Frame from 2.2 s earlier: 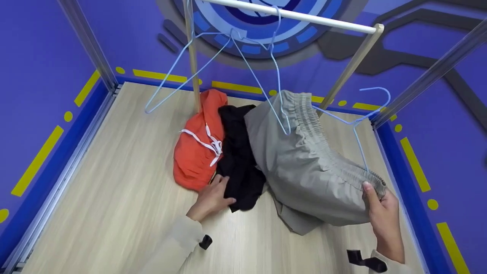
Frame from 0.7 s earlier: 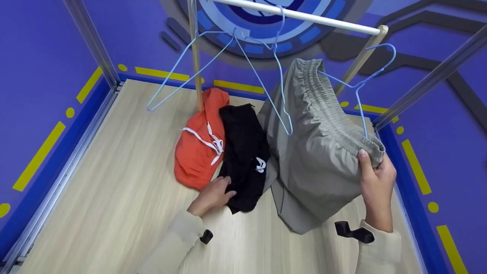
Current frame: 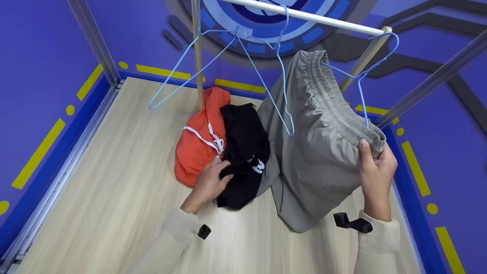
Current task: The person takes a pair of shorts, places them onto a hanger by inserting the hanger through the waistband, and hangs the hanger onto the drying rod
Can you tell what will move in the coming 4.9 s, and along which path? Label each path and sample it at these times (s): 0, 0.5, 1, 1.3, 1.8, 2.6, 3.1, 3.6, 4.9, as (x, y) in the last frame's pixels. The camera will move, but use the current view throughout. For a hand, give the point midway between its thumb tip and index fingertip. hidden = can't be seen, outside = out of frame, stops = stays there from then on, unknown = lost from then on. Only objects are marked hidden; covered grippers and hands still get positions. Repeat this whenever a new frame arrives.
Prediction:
black shorts with white drawstring: (244, 158) (241, 161) (241, 166) (242, 169) (241, 170) (241, 171) (243, 173) (243, 173) (247, 172)
left hand: (235, 173) (232, 169) (233, 173) (233, 175) (233, 179) (233, 181) (236, 183) (236, 183) (239, 180)
right hand: (365, 144) (364, 144) (364, 145) (363, 145) (363, 145) (358, 146) (353, 158) (359, 170) (301, 185)

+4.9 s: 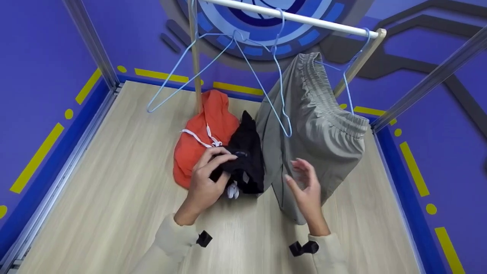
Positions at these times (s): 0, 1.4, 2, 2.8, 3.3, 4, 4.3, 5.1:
black shorts with white drawstring: (243, 158) (245, 162) (252, 168) (255, 173) (253, 181) (253, 188) (257, 185) (255, 183)
left hand: (235, 165) (237, 167) (230, 164) (225, 158) (230, 160) (232, 165) (225, 166) (218, 160)
right hand: (295, 172) (266, 186) (292, 176) (300, 173) (298, 177) (295, 180) (306, 173) (317, 172)

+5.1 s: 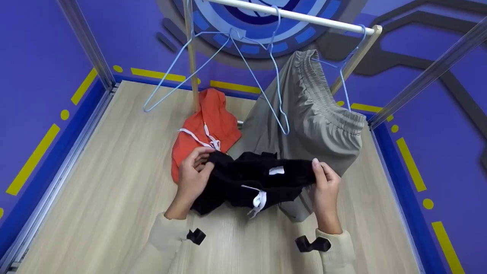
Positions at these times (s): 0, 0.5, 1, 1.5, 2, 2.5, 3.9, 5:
black shorts with white drawstring: (253, 181) (258, 180) (257, 172) (253, 173) (245, 181) (242, 183) (241, 184) (239, 186)
left hand: (216, 159) (225, 165) (217, 150) (219, 144) (225, 149) (225, 155) stops
right hand: (315, 169) (323, 164) (333, 158) (321, 163) (299, 176) (288, 177) (288, 158) (277, 129)

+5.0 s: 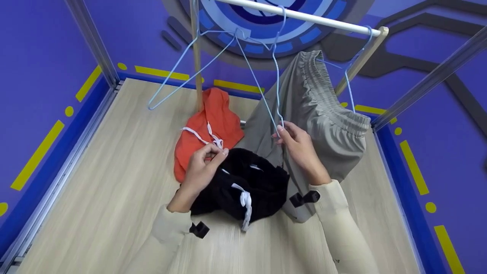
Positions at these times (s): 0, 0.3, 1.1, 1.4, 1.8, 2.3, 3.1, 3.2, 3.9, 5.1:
light blue wire hanger: (268, 71) (268, 71) (268, 71) (267, 71) (270, 70) (275, 73) (289, 73) (291, 73) (292, 74) (294, 111)
left hand: (229, 157) (229, 158) (227, 158) (226, 158) (227, 159) (227, 158) (227, 159) (227, 159) (226, 158) (218, 151)
right hand: (280, 129) (276, 127) (283, 121) (284, 121) (288, 120) (293, 124) (302, 128) (304, 129) (306, 135) (321, 170)

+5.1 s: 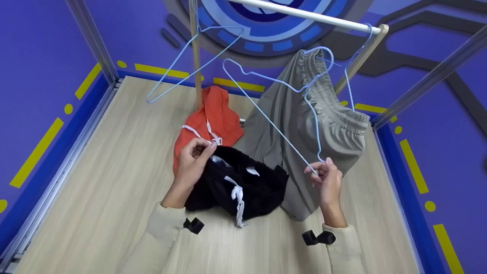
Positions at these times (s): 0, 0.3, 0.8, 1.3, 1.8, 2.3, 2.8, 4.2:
light blue wire hanger: (293, 109) (294, 118) (296, 129) (290, 144) (294, 154) (292, 163) (285, 165) (266, 172)
left hand: (216, 149) (213, 148) (211, 147) (207, 145) (206, 144) (211, 146) (214, 148) (225, 158)
right hand: (320, 168) (323, 174) (326, 185) (329, 194) (342, 197) (349, 197) (348, 196) (338, 203)

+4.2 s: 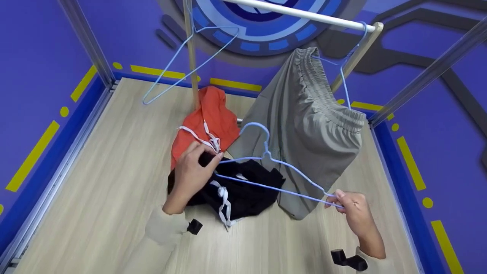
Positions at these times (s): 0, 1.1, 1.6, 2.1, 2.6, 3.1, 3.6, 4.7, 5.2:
light blue wire hanger: (264, 172) (239, 178) (238, 179) (239, 179) (243, 177) (241, 178) (241, 173) (239, 168) (236, 166)
left hand: (222, 158) (232, 163) (232, 164) (238, 167) (238, 170) (238, 171) (235, 169) (232, 165) (227, 163)
right hand: (335, 201) (310, 201) (310, 202) (312, 199) (315, 198) (313, 195) (300, 189) (268, 198) (280, 191)

